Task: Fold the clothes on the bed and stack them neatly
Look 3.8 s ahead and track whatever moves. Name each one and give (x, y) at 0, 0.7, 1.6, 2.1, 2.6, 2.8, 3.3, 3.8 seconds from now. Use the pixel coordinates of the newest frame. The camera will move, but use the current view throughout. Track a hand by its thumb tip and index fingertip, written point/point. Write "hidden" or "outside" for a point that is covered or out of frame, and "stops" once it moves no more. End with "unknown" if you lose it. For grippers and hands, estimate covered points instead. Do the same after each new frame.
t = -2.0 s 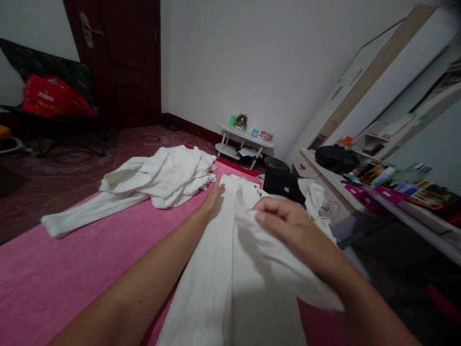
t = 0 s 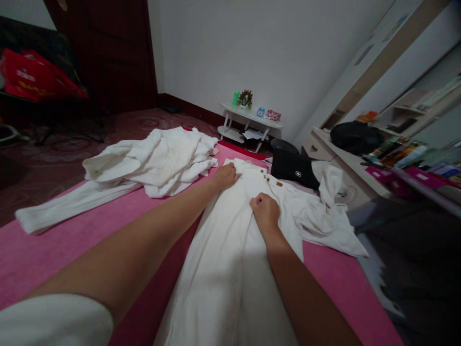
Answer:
white long-sleeved top with brown buttons: (241, 240) (245, 267) (250, 268) (245, 260) (252, 240) (257, 239) (256, 237) (260, 239)
left hand: (241, 175)/(237, 175) (225, 230)/(231, 206) outside (208, 250)/(217, 237) (221, 283)/(219, 246) (252, 247)/(250, 235) (254, 243)/(259, 223) (253, 243)/(261, 230)
right hand: (256, 200)/(256, 205) (235, 221)/(240, 196) outside (250, 255)/(252, 236) (238, 284)/(240, 248) (248, 275)/(240, 254) (319, 198)/(328, 194) (333, 150)/(328, 157)

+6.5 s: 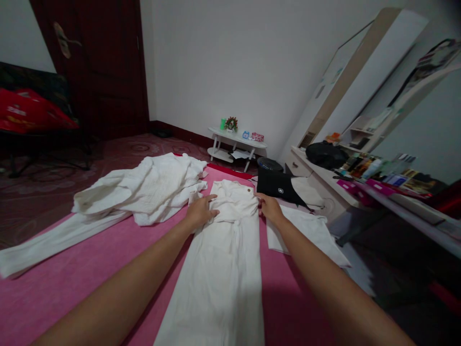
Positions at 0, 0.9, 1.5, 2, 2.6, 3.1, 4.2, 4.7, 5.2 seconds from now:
white long-sleeved top with brown buttons: (225, 250) (225, 250) (221, 261) (217, 271) (218, 278) (218, 276) (217, 262) (216, 265) (218, 260)
left hand: (218, 211)/(216, 195) (215, 201)/(210, 201) (212, 203)/(210, 202) (212, 208)/(216, 198) (248, 310)/(247, 282) outside/(250, 294) (181, 175)/(180, 181) (127, 160)/(123, 163) (141, 181)/(145, 162)
right hand: (262, 205)/(254, 194) (255, 201)/(255, 199) (234, 209)/(238, 200) (235, 266)/(230, 251) outside outside (225, 228)/(235, 212) (216, 234)/(219, 217) unknown

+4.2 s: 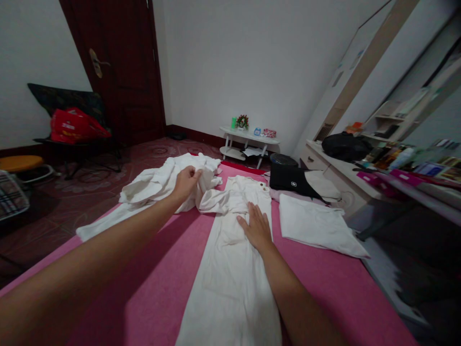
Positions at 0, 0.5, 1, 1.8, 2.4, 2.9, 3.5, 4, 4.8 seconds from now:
white long-sleeved top with brown buttons: (234, 245) (234, 247) (235, 245) (235, 246) (236, 245) (240, 237) (240, 242) (241, 247) (241, 238)
left hand: (201, 171)/(200, 176) (158, 160)/(155, 162) (169, 177)/(170, 162) (170, 165)/(165, 162) (169, 161)/(165, 158) (257, 288)/(274, 295) outside (239, 260)/(249, 250) (251, 227)/(261, 213)
right hand: (240, 217)/(249, 203) (233, 221)/(234, 207) unknown

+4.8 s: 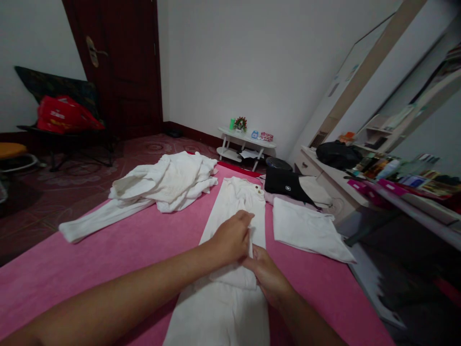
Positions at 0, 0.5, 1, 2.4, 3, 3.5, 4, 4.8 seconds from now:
white long-sleeved top with brown buttons: (234, 240) (237, 237) (237, 236) (235, 248) (231, 249) (235, 251) (242, 233) (236, 220)
left hand: (245, 230)/(255, 216) (244, 227)/(246, 210) (245, 227)/(249, 213) (245, 227)/(244, 209) (190, 269)/(210, 253) (206, 287)/(219, 283) (227, 211)/(227, 215) (245, 222)/(251, 209)
right hand: (235, 254)/(232, 248) (257, 206)/(255, 206) (256, 193)/(254, 193) (243, 203)/(242, 195) (270, 281)/(256, 257) (248, 298)/(235, 283) (266, 215)/(263, 213) (247, 210)/(242, 199)

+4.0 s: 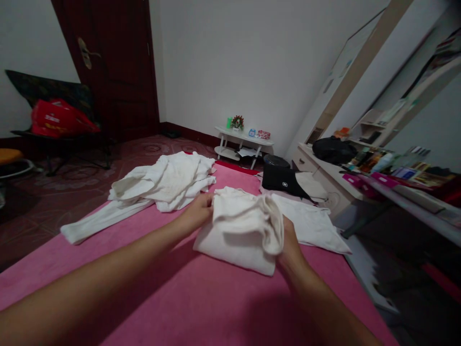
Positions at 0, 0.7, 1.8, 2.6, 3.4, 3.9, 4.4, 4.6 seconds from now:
white long-sleeved top with brown buttons: (240, 229) (235, 217) (245, 192) (234, 231) (233, 232) (233, 223) (232, 227) (233, 227)
left hand: (226, 207)/(225, 212) (243, 218)/(249, 205) (239, 169)/(229, 150) (235, 209)/(244, 197) (237, 215)/(236, 200) (226, 276)/(234, 244) (205, 244)/(209, 242) (208, 232)/(200, 216)
right hand: (263, 210)/(260, 209) (245, 207)/(240, 196) (267, 176)/(278, 165) (246, 209)/(244, 194) (238, 204)/(243, 195) (237, 244)/(234, 225) (255, 255)/(247, 250) (262, 231)/(266, 223)

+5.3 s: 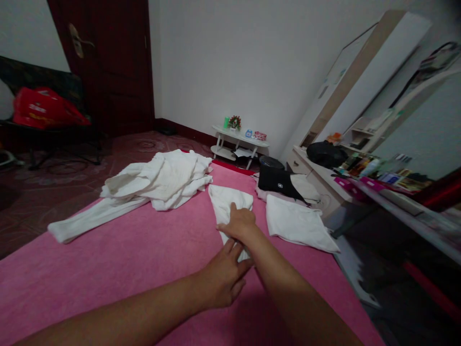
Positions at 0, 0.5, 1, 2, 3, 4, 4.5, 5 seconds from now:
white long-sleeved top with brown buttons: (233, 211) (263, 200) (300, 216) (298, 210) (291, 215) (300, 218) stops
plain white garment: (160, 177) (160, 177) (160, 177) (160, 177) (160, 177) (160, 177) (168, 175) (187, 199)
left hand: (245, 285)/(258, 265) (239, 271)/(254, 276) (238, 267)/(249, 273) (238, 269)/(248, 273) (240, 268)/(249, 271) (200, 206)/(203, 196) (135, 179)/(129, 174) (220, 236)/(228, 233)
right hand: (217, 224)/(234, 204) (276, 202)/(274, 195) (321, 230)/(310, 222) (307, 225)/(300, 215) (283, 195)/(286, 196) (232, 222)/(230, 213) (232, 221)/(230, 214) (243, 211)/(240, 208)

